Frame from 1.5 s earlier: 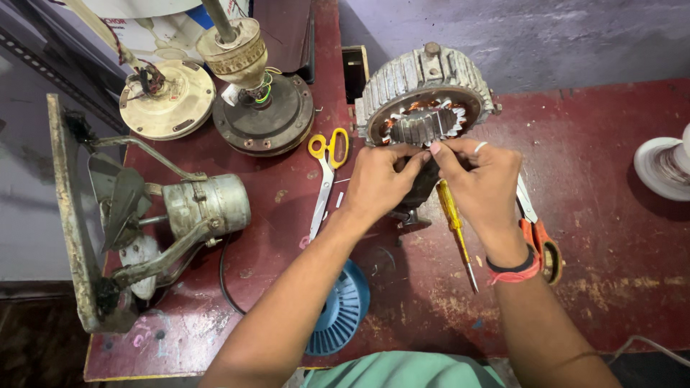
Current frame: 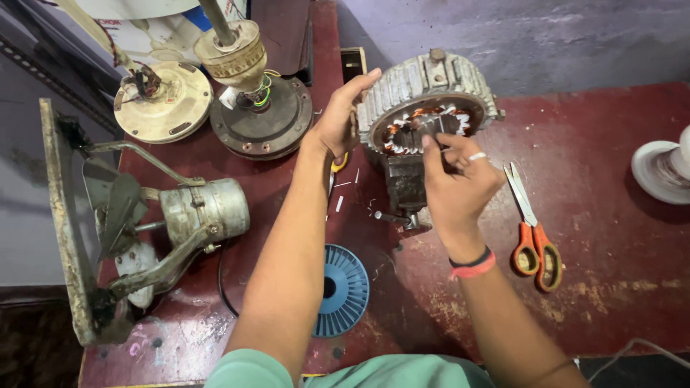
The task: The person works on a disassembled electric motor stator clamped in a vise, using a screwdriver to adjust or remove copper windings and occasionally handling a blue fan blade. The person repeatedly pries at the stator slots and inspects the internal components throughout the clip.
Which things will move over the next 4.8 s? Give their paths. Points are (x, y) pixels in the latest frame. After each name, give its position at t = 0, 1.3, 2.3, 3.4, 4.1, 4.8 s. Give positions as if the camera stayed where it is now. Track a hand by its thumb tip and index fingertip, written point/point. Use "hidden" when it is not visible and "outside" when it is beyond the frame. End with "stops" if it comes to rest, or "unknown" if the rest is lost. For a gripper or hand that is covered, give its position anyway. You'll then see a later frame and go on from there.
thin copper wire: (431, 134) (443, 142) (438, 149) hidden hidden hidden
left hand: (373, 71)/(399, 86) (375, 84)/(396, 88) (376, 89)/(397, 86) (371, 85)/(393, 93) (348, 66)/(366, 75) (364, 134)/(368, 151)
right hand: (429, 137)/(436, 137) (439, 147)/(439, 159) (435, 151)/(437, 166) (423, 156)/(446, 105) (430, 158)/(435, 116) (429, 161)/(434, 117)

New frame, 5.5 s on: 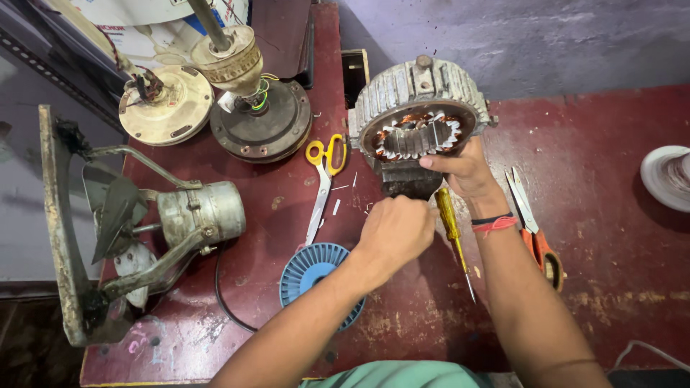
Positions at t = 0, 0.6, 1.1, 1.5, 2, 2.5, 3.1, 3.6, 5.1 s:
blue plastic wire spool: (322, 288) (322, 288) (322, 288) (322, 288) (322, 288) (322, 288) (322, 288) (322, 288) (331, 305)
thin copper wire: hidden hidden hidden hidden hidden hidden (435, 215) (431, 199) hidden
left hand: (436, 211)/(420, 225) (436, 240)/(419, 250) (448, 251)/(429, 252) (444, 247)/(431, 253) (434, 271)/(420, 274) (435, 252)/(421, 246) (426, 200)/(437, 180) (425, 201)/(434, 182) (308, 359)/(314, 226)
right hand: (423, 163)/(426, 121) (417, 165)/(421, 123) (411, 165)/(418, 125) (409, 167)/(415, 132) (411, 166)/(415, 132) (421, 175)/(426, 118) (427, 231)/(443, 217) (440, 209)/(438, 196) (365, 294)/(344, 231)

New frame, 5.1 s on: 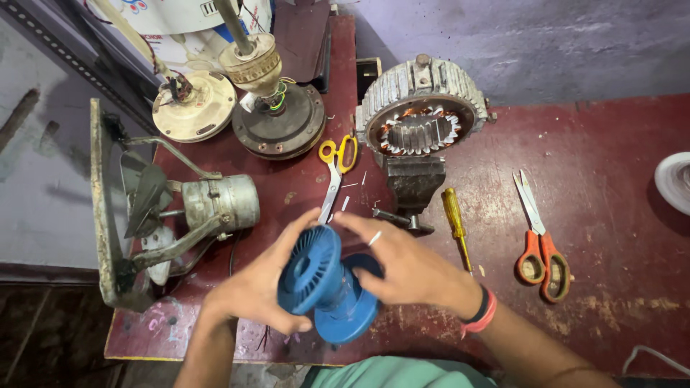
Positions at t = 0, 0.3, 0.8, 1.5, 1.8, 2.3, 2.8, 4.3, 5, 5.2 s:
blue plastic wire spool: (328, 283) (333, 262) (287, 258) (295, 279) stops
thin copper wire: hidden hidden hidden hidden hidden hidden (416, 190) (417, 124) (405, 153) (404, 155)
left hand: (304, 328)/(317, 211) (306, 306)/(320, 190) (270, 310)/(270, 196) (329, 303)/(310, 221) (405, 216)/(419, 182) (419, 192)/(420, 182) (412, 183)/(411, 175) (369, 69)/(404, 97) (370, 75)/(401, 99) (367, 75)/(392, 103)
right hand: (360, 275)/(342, 215) (374, 251)/(378, 230) (525, 231)/(548, 268) (460, 281)/(506, 300) (451, 277)/(497, 292) (432, 219)/(447, 203) (412, 206)/(420, 190) (419, 129)/(427, 127) (407, 157)/(414, 156) (405, 159)/(412, 156)

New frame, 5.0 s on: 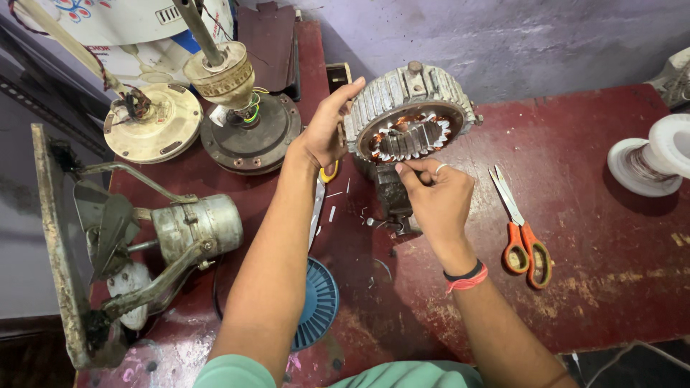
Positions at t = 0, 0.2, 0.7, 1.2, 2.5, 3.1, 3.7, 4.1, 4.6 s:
thin copper wire: (399, 161) (397, 163) (418, 160) (406, 162) (424, 167) (424, 178) hidden hidden hidden
left hand: (356, 84)/(388, 106) (353, 85)/(383, 112) (356, 86)/(381, 98) (356, 93)/(379, 99) (359, 100)/(385, 103) (360, 101)/(386, 106) (358, 103)/(379, 102) (355, 102)/(378, 101) (329, 107)/(341, 101)
right hand: (402, 165)/(407, 163) (400, 167)/(406, 164) (421, 164)/(422, 165) (408, 165)/(412, 164) (428, 170)/(427, 179) (426, 181)/(424, 192) (407, 160)/(415, 114) (405, 166)/(415, 122) (418, 169)/(420, 123)

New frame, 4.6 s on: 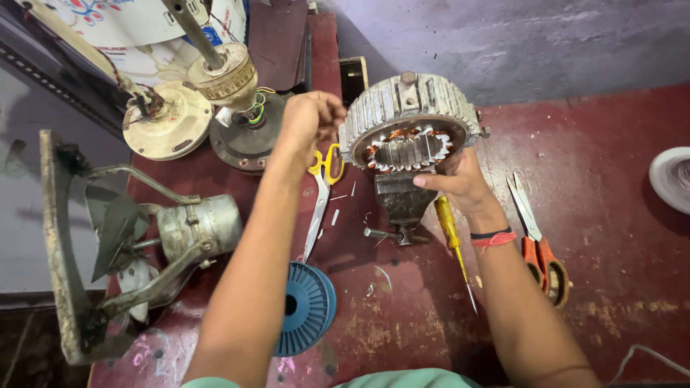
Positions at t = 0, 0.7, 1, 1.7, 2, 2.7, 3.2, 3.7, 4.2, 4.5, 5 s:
thin copper wire: hidden hidden hidden hidden hidden hidden hidden (437, 209) (425, 223) (428, 227) (412, 179)
left hand: (330, 110)/(344, 104) (441, 221)/(425, 227) (448, 231)/(438, 238) (446, 225)/(440, 232) (443, 220)/(439, 227) (443, 231)/(439, 238) (442, 233)/(436, 243) (424, 222)/(427, 208) (419, 204)/(432, 187) (423, 209)/(429, 193) (407, 192)/(396, 182)
right hand: (420, 181)/(425, 131) (434, 174)/(424, 141) (430, 172)/(424, 139) (420, 177)/(420, 136) (418, 177)/(415, 137) (421, 178)/(419, 139) (423, 177)/(421, 137) (462, 216)/(464, 194) (421, 236)/(422, 232) (430, 240)/(432, 232) (421, 173)/(426, 168)

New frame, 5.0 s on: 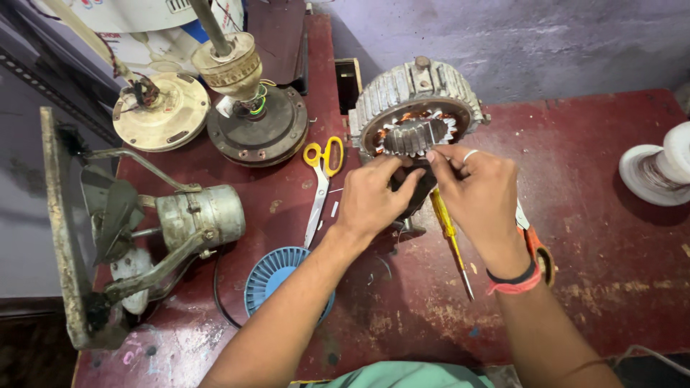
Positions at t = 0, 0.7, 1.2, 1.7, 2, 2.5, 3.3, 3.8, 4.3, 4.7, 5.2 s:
thin copper wire: (425, 158) (379, 217) (379, 209) (380, 192) (380, 195) (376, 207) (376, 213) (374, 220) (379, 206) stops
left hand: (420, 172)/(408, 163) (315, 104)/(336, 109) (362, 76)/(391, 104) (364, 76)/(388, 97) (363, 76)/(387, 99) (364, 81)/(385, 99) (361, 82)/(384, 99) (361, 80)/(393, 96) (363, 82)/(391, 99) (363, 82)/(391, 99) (359, 81)/(393, 104)
right hand: (435, 152)/(439, 147) (418, 136)/(424, 131) (418, 131)/(421, 121) (417, 158)/(427, 162) (397, 167)/(407, 177) (392, 165)/(399, 171) (416, 164)/(418, 156) (424, 159)/(425, 153) stops

